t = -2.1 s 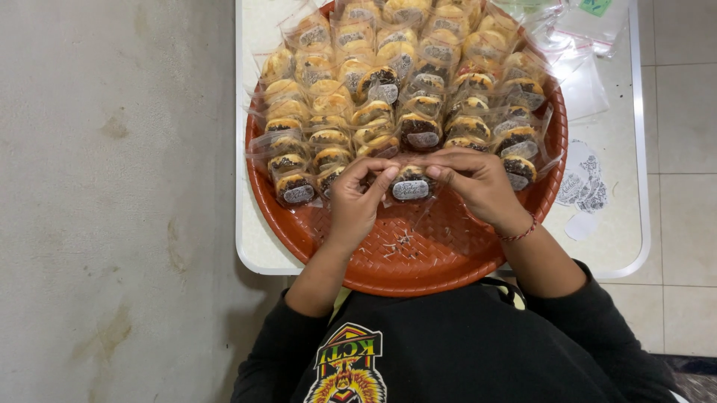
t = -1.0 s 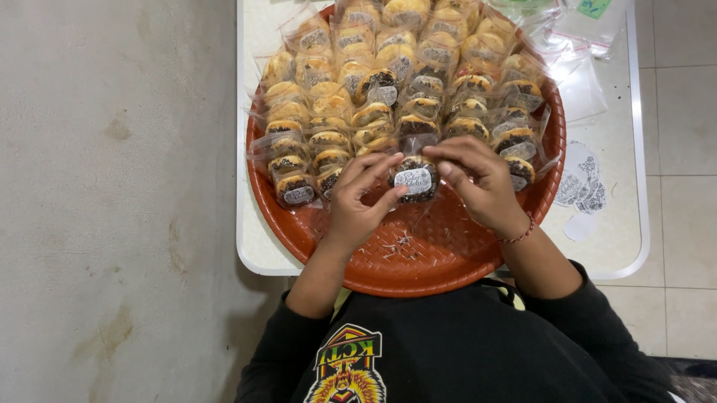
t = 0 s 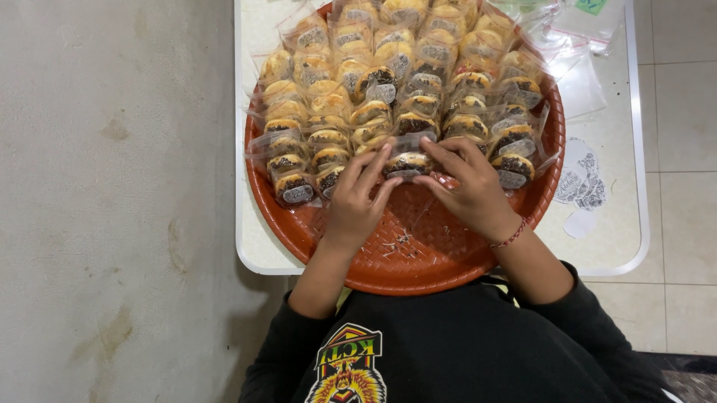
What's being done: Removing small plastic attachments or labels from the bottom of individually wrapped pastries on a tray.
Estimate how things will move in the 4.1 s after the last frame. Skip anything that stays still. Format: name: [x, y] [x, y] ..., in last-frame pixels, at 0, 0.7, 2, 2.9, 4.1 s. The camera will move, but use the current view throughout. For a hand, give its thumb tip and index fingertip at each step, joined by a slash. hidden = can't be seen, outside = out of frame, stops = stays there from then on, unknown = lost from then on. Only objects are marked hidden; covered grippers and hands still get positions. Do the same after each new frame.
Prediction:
wrapped chocolate-sprinkle pastry with label: [467, 146] [467, 146] [467, 146] [467, 146] [437, 177]
left hand: [398, 178]/[388, 146] [399, 187]/[391, 165] [398, 187]/[391, 172] [410, 188]/[410, 171] [414, 189]/[410, 165]
right hand: [419, 173]/[424, 137] [421, 180]/[421, 159] [422, 182]/[429, 148] [425, 166]/[426, 145] [459, 190]/[458, 182]

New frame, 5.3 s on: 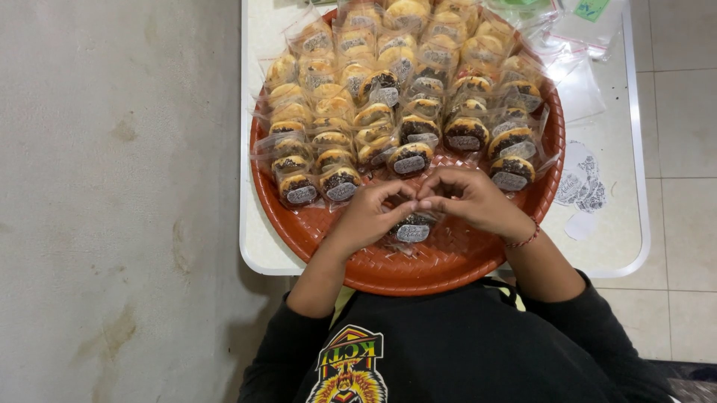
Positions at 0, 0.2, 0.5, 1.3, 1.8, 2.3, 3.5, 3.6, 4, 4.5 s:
wrapped chocolate-sprinkle pastry with label: [412, 228] [411, 227] [411, 229] [390, 190] [374, 184] [389, 192] [415, 193] [417, 194] [423, 190] [416, 187]
thin clear plastic strip: hidden hidden hidden [453, 158] [424, 212] hidden hidden hidden hidden hidden
left hand: [419, 205]/[420, 199] [418, 206]/[416, 198] [421, 210]/[422, 207] [373, 167]/[376, 167] [352, 163]/[358, 165] [369, 166]/[372, 168] [412, 179]/[415, 178] [411, 177]/[414, 178] [410, 180]/[406, 161] [388, 170]/[370, 170]
right hand: [421, 204]/[419, 196] [419, 214]/[418, 200] [417, 213]/[420, 206] [484, 150]/[488, 154] [432, 197]/[431, 191] [448, 164]/[438, 162] [423, 179]/[419, 172] [427, 176]/[424, 169] [434, 168]/[431, 164] [441, 170]/[458, 153]

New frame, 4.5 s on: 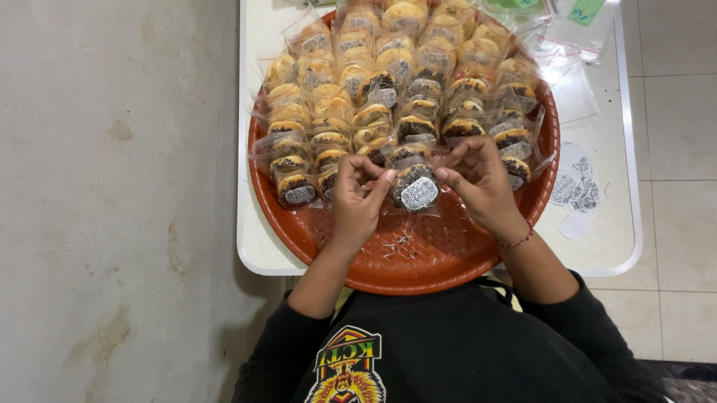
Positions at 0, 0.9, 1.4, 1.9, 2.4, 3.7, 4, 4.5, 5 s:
wrapped chocolate-sprinkle pastry with label: [416, 188] [416, 193] [422, 192] [418, 172] [418, 176] [416, 186] stops
left hand: [387, 170]/[370, 171] [390, 176]/[404, 170] [409, 195]/[405, 163] [404, 185]/[401, 157] [408, 188]/[402, 162] [406, 192]/[399, 183] [406, 192]/[396, 187] [402, 183]/[394, 179] [393, 178]/[393, 176]
right hand: [440, 171]/[457, 154] [430, 193]/[418, 178] [429, 189]/[425, 168] [424, 187]/[425, 148] [423, 186]/[426, 152] [428, 188]/[431, 176] [427, 189]/[433, 178] [426, 180]/[437, 160] [442, 165]/[451, 154]

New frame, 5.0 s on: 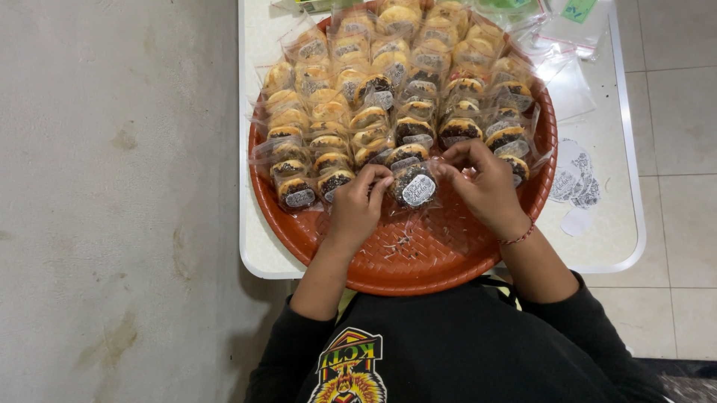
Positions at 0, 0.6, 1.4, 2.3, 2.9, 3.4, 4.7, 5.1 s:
wrapped chocolate-sprinkle pastry with label: [414, 186] [428, 189] [447, 163] stops
wrapped chocolate-sprinkle pastry with label: [513, 170] [513, 170] [513, 170] [513, 170] [515, 182] [412, 211] stops
left hand: [389, 179]/[390, 177] [407, 191]/[406, 180] [407, 192]/[408, 185] [408, 193]/[399, 196] [408, 193]/[400, 197] [410, 193]/[407, 185] [408, 195]/[405, 194] [412, 197]/[409, 197]
right hand: [439, 165]/[448, 154] [428, 195]/[420, 166] [463, 160]/[460, 150] [529, 183]/[552, 146] [542, 188]/[545, 181] [427, 210]/[439, 204] [409, 204]/[406, 194] [411, 203]/[412, 196]

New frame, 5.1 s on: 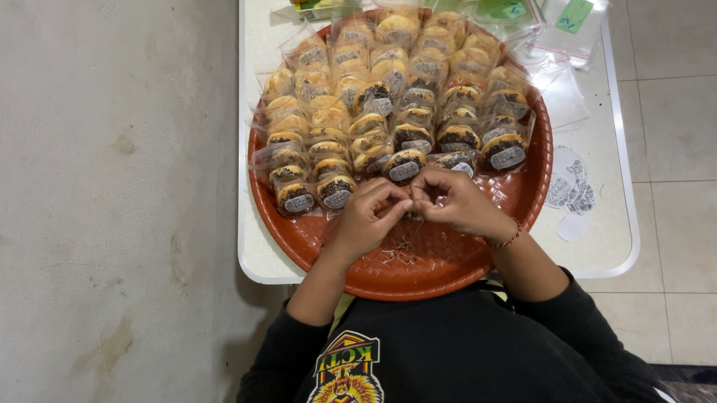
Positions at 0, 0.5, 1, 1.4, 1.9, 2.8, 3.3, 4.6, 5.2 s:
wrapped chocolate-sprinkle pastry with label: [410, 213] [411, 210] [411, 210] [392, 204] [373, 197] stops
thin clear plastic strip: hidden hidden hidden [424, 189] [441, 158] [410, 209] [410, 211] [408, 211] hidden
left hand: [413, 201]/[409, 201] [415, 200]/[412, 204] [413, 196]/[413, 202] [383, 182]/[384, 188] [343, 172]/[347, 175] [337, 176]/[341, 179] [341, 177]/[345, 180] stops
right hand: [412, 207]/[412, 200] [419, 203]/[422, 200] [420, 200]/[420, 198] [440, 180]/[442, 179] [470, 151]/[475, 153] [428, 203]/[423, 201] [424, 198]/[414, 184] [423, 201]/[407, 196] [473, 157]/[464, 156]

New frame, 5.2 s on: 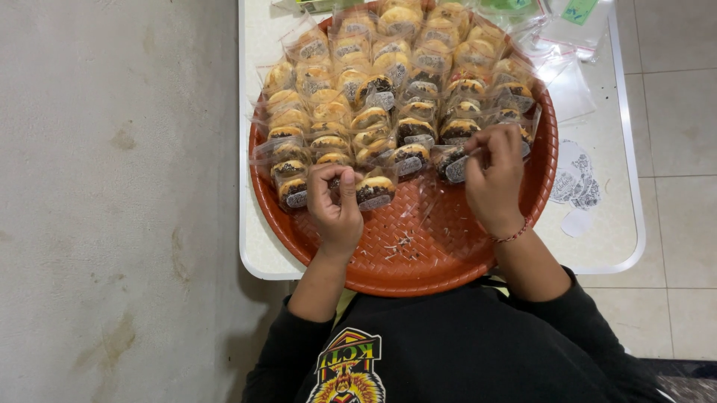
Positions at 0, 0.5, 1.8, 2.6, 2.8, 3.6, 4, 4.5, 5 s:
wrapped chocolate-sprinkle pastry with label: [375, 193] [397, 201] [415, 190] [409, 186] [407, 183] [410, 177] [412, 179] [421, 199] [418, 178]
left hand: [344, 170]/[348, 175] [367, 176]/[371, 178] [396, 173]/[382, 151] [404, 188]/[397, 158] [404, 189]/[395, 157] [404, 188]/[394, 161] [403, 189]/[398, 170] [413, 213]/[398, 200] [406, 191]/[394, 184]
right hand: [476, 152]/[467, 150] [407, 209]/[403, 182] [425, 173]/[423, 162] [427, 180]/[419, 161] [417, 195]/[415, 155] [420, 187]/[417, 156] [417, 185]/[418, 164] [421, 209]/[424, 187] [426, 186]/[436, 147]

